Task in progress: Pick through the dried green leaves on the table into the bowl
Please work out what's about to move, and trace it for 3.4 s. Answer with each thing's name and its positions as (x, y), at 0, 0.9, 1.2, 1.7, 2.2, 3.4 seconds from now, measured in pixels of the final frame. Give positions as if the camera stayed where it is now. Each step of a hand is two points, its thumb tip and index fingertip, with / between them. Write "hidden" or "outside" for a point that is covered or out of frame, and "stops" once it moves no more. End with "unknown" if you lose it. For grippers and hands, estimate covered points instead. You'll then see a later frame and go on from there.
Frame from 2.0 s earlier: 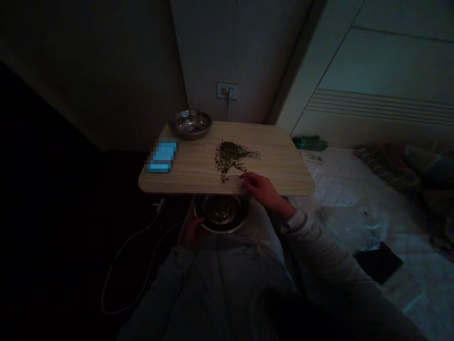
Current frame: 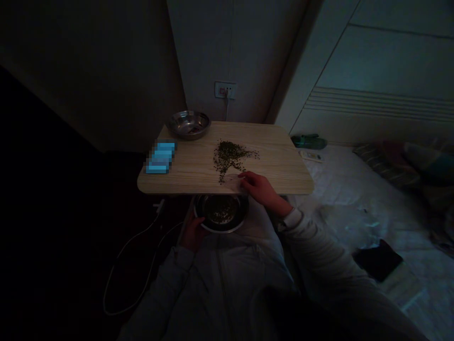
small clear plastic scraper: (233, 181) (237, 181) (236, 178) (234, 178) (232, 177) (223, 183)

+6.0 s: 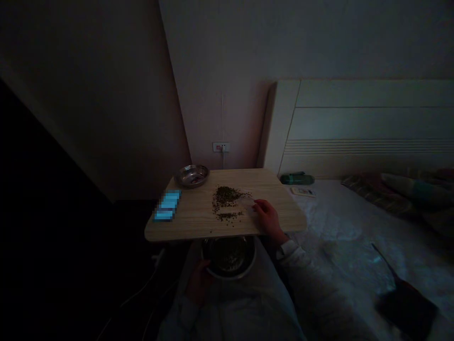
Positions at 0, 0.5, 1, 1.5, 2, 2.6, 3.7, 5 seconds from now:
small clear plastic scraper: (247, 205) (246, 221) (240, 217) (234, 214) (234, 215) (232, 216) (229, 229) (238, 213)
right hand: (254, 205)/(252, 203) (254, 221)/(251, 218) (248, 217)/(244, 214) (244, 213)/(239, 210) (243, 214)/(238, 211) (241, 215)/(237, 212) (237, 225)/(232, 222) (245, 211)/(242, 208)

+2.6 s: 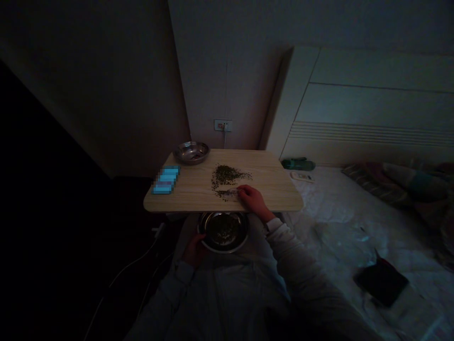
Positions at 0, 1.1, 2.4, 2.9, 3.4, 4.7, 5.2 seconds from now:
small clear plastic scraper: (231, 193) (227, 204) (237, 191) (239, 191) (238, 192) (245, 204) (237, 209)
right hand: (240, 192)/(236, 190) (235, 201)/(231, 198) (244, 189)/(241, 187) (246, 190)/(244, 187) (245, 192)/(242, 188) (250, 198)/(244, 201) (243, 212)/(237, 204)

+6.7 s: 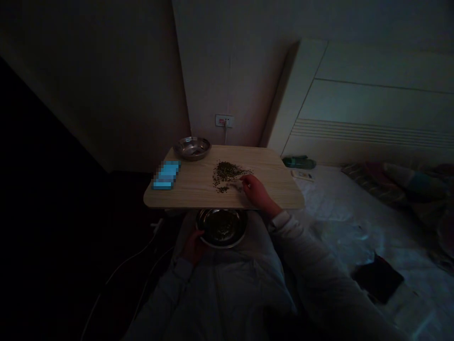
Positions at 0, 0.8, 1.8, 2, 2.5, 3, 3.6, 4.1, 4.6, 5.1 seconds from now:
small clear plastic scraper: (236, 184) (232, 184) (228, 189) (230, 189) (233, 196) (232, 201) (220, 199) (229, 198) (239, 192) (232, 190)
right hand: (243, 184)/(238, 181) (239, 184)/(236, 180) (237, 189)/(232, 186) (239, 188)/(235, 186) (242, 196)/(237, 192) (239, 201)/(235, 199) (229, 196)/(224, 193) (238, 197)/(233, 192) (246, 191)/(243, 188) (240, 188)/(236, 185)

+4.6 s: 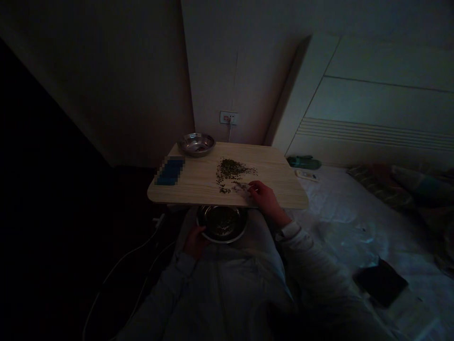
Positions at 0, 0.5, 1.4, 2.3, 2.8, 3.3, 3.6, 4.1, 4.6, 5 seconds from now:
deep steel bowl: (222, 223) (222, 223) (222, 223) (199, 235) (202, 234) (205, 233) (206, 232) (223, 228) (229, 226) (228, 223)
small clear plastic scraper: (243, 189) (235, 187) (230, 199) (213, 181) (206, 174) (199, 167) (244, 176) (269, 190) (259, 191) (247, 194)
left hand: (206, 226)/(206, 217) (206, 226)/(206, 217) (207, 226)/(205, 215) (177, 240)/(179, 234) (180, 241)/(183, 232) unknown
right hand: (250, 189)/(246, 186) (243, 186)/(239, 183) (240, 198)/(234, 194) (212, 171)/(208, 175) unknown

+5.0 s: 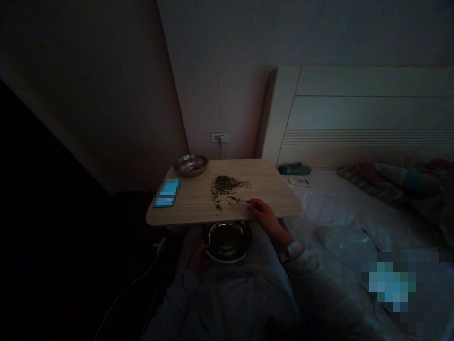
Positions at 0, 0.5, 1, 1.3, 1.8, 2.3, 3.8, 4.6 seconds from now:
small clear plastic scraper: (242, 208) (224, 210) (226, 212) (228, 207) (230, 203) (224, 203) stops
right hand: (249, 209)/(246, 204) (233, 210)/(227, 204) (235, 211)/(229, 206) (236, 208)/(231, 203) (238, 204)/(234, 199) (232, 204)/(228, 199) stops

